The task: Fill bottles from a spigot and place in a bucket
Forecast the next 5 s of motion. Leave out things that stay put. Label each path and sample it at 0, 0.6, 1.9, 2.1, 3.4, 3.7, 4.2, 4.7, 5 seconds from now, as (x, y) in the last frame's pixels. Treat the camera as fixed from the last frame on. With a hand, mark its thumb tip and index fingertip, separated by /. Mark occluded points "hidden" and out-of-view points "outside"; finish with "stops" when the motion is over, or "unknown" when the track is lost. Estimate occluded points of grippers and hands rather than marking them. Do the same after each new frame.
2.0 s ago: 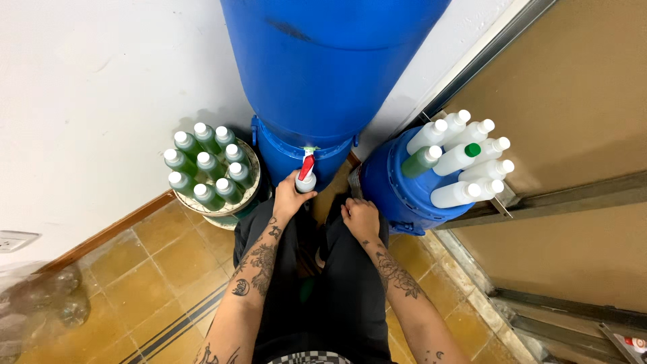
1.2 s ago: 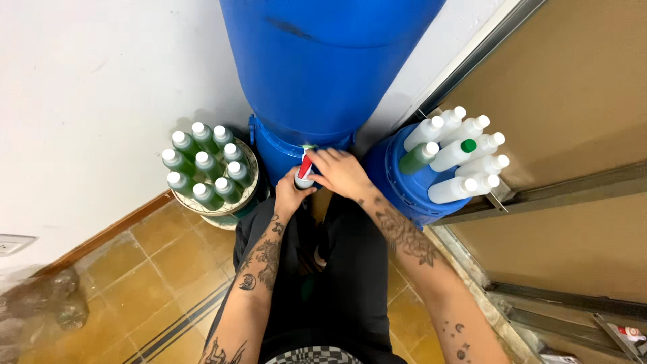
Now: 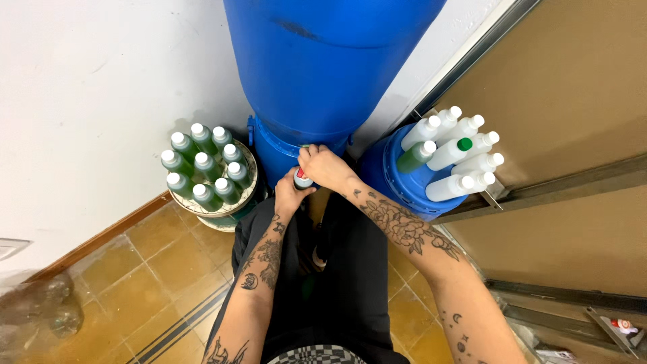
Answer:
translucent plastic bottle: (302, 181) (303, 181) (304, 187) (306, 195) (389, 212) (393, 212) (416, 198) (429, 178) (428, 177)
white bottle cap: hidden hidden hidden (340, 200) (398, 204) (403, 205) (423, 191) (431, 183) (436, 179)
left hand: (316, 191)/(305, 169) (316, 191)/(305, 169) (313, 199)/(305, 177) (318, 208)/(312, 183) (397, 235)/(400, 200) (404, 237)/(404, 202) (421, 216)/(427, 182) (335, 246)/(334, 216) (330, 255)/(331, 231)
right hand: (307, 175)/(310, 161) (306, 175)/(309, 161) (331, 196)/(327, 179) (340, 205)/(337, 192) (435, 194)/(443, 199) (430, 224)/(446, 208) (427, 202)/(439, 191) (435, 174)/(444, 165) (433, 173)/(445, 167)

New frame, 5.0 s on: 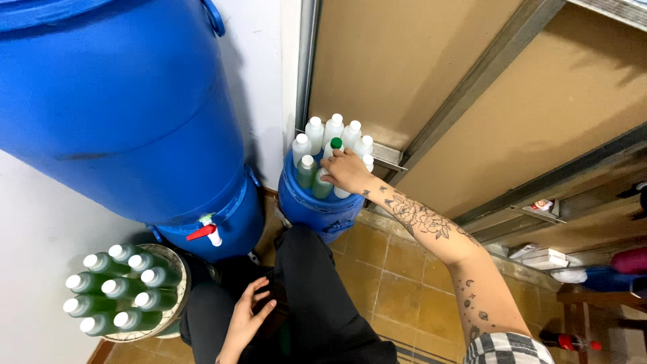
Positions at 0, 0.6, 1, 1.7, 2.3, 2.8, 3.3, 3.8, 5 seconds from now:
red spigot handle: (201, 233) (201, 233) (201, 233) (201, 233) (201, 233) (201, 233) (202, 230) (208, 237) (216, 236)
translucent plastic bottle: (342, 191) (348, 201) (289, 306) outside (237, 261) (229, 248) stops
white bottle cap: hidden hidden (292, 278) (265, 330) (309, 275) (265, 246) hidden hidden hidden
left hand: (274, 301)/(267, 278) (308, 289)/(299, 263) (313, 303)/(303, 284) (255, 360)/(289, 342) (249, 253)/(231, 246) (246, 251)/(227, 234) (245, 249)/(224, 234) (242, 247)/(224, 238) (245, 251)/(227, 235)
right hand: (322, 179)/(328, 169) (344, 190)/(354, 183) (284, 292)/(292, 284) (259, 351)/(252, 343) (282, 290)/(287, 296) (237, 258)/(228, 257) (224, 235)/(202, 227) (215, 233)/(212, 241) (272, 242)/(277, 243)

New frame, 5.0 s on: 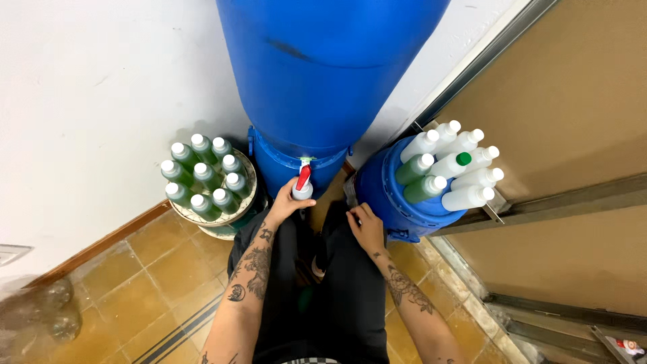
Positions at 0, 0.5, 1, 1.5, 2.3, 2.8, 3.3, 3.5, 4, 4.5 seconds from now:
right hand: (347, 212)/(350, 214) (349, 210)/(352, 216) (348, 213)/(351, 219) (347, 213)/(350, 218) (343, 214)/(350, 221) (340, 217)/(347, 224) (326, 220)/(334, 222) (314, 221)/(321, 224) (322, 219)/(322, 214) (331, 223)/(330, 220)

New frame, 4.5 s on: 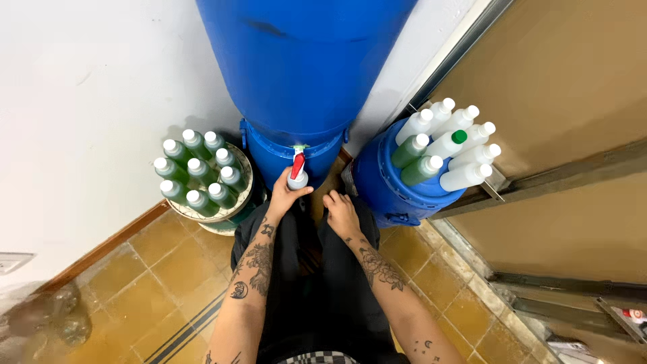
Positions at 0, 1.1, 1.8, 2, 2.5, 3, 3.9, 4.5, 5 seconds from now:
right hand: (330, 210)/(328, 207) (335, 207)/(333, 204) (337, 209)/(332, 204) (336, 210)/(332, 204) (336, 209)/(332, 204) (333, 206)/(331, 204) (300, 178)/(298, 158) (301, 176)/(301, 162) (301, 177)/(302, 162)

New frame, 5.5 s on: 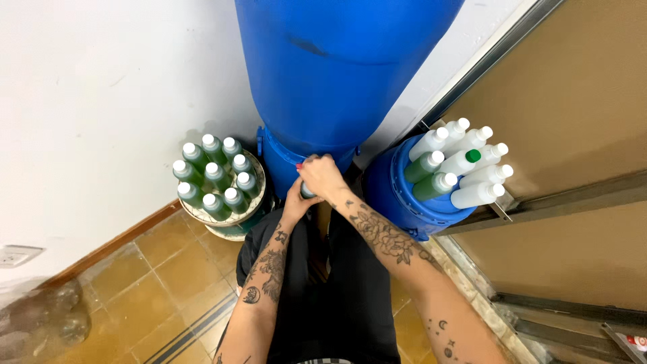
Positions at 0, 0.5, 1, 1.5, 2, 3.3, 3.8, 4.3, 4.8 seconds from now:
translucent plastic bottle: (307, 190) (311, 202) (370, 225) (405, 239) (420, 247) (430, 251) (453, 202) stops
translucent plastic bottle: (475, 195) (475, 195) (475, 195) (475, 195) (475, 195) (475, 195) (475, 195) (470, 200) (413, 273)
white bottle cap: hidden hidden (385, 203) (437, 222) (464, 227) (459, 249) (474, 197) stops
white bottle cap: (497, 190) (497, 190) (497, 190) (497, 190) (497, 190) (497, 190) (497, 190) (473, 219) (442, 255)
left hand: (330, 197)/(311, 170) (325, 215)/(318, 191) (391, 247)/(379, 212) (444, 263)/(440, 229) (454, 266)/(458, 245) (447, 278)/(443, 232) (388, 269)/(385, 240) (391, 273)/(391, 252) (417, 298)/(412, 252)
right hand: (306, 172)/(311, 169) (369, 204)/(369, 192) (393, 197)/(387, 182) (448, 226)/(444, 220) (465, 245)/(465, 223) (459, 255)/(461, 247) (471, 198)/(479, 190) (484, 190)/(498, 190) (430, 251)/(443, 255)

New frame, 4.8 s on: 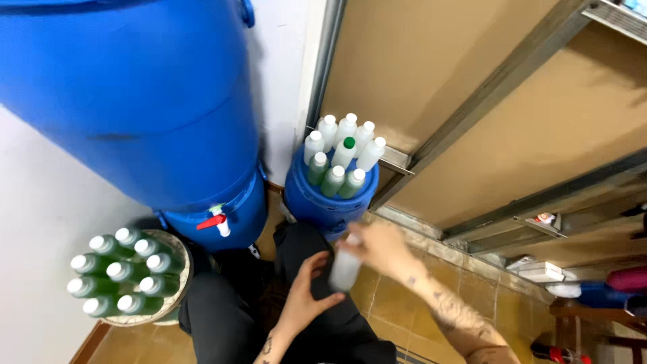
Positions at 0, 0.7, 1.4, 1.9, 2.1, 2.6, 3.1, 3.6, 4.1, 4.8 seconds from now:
translucent plastic bottle: (346, 265) (277, 347) (248, 262) (230, 238) (231, 236) (234, 234) (233, 236) stops
white bottle cap: (353, 240) (285, 310) (281, 274) (279, 251) hidden hidden hidden hidden hidden (280, 233)
left hand: (343, 291)/(326, 252) (282, 351)/(300, 336) (260, 262)/(245, 244) (249, 244)/(229, 225) (245, 244)/(226, 228) (245, 242)/(228, 231) (246, 240)/(229, 229) (248, 241)/(230, 224) (247, 242)/(229, 225) (245, 241)/(224, 230)
right hand: (339, 243)/(353, 240) (262, 332)/(286, 302) (288, 266)/(275, 273) (264, 254)/(257, 257) (229, 234)/(216, 225) (222, 225)/(214, 227) (218, 230)/(218, 234) (257, 229)/(259, 220) (294, 227)/(284, 229) (272, 239)/(279, 229)

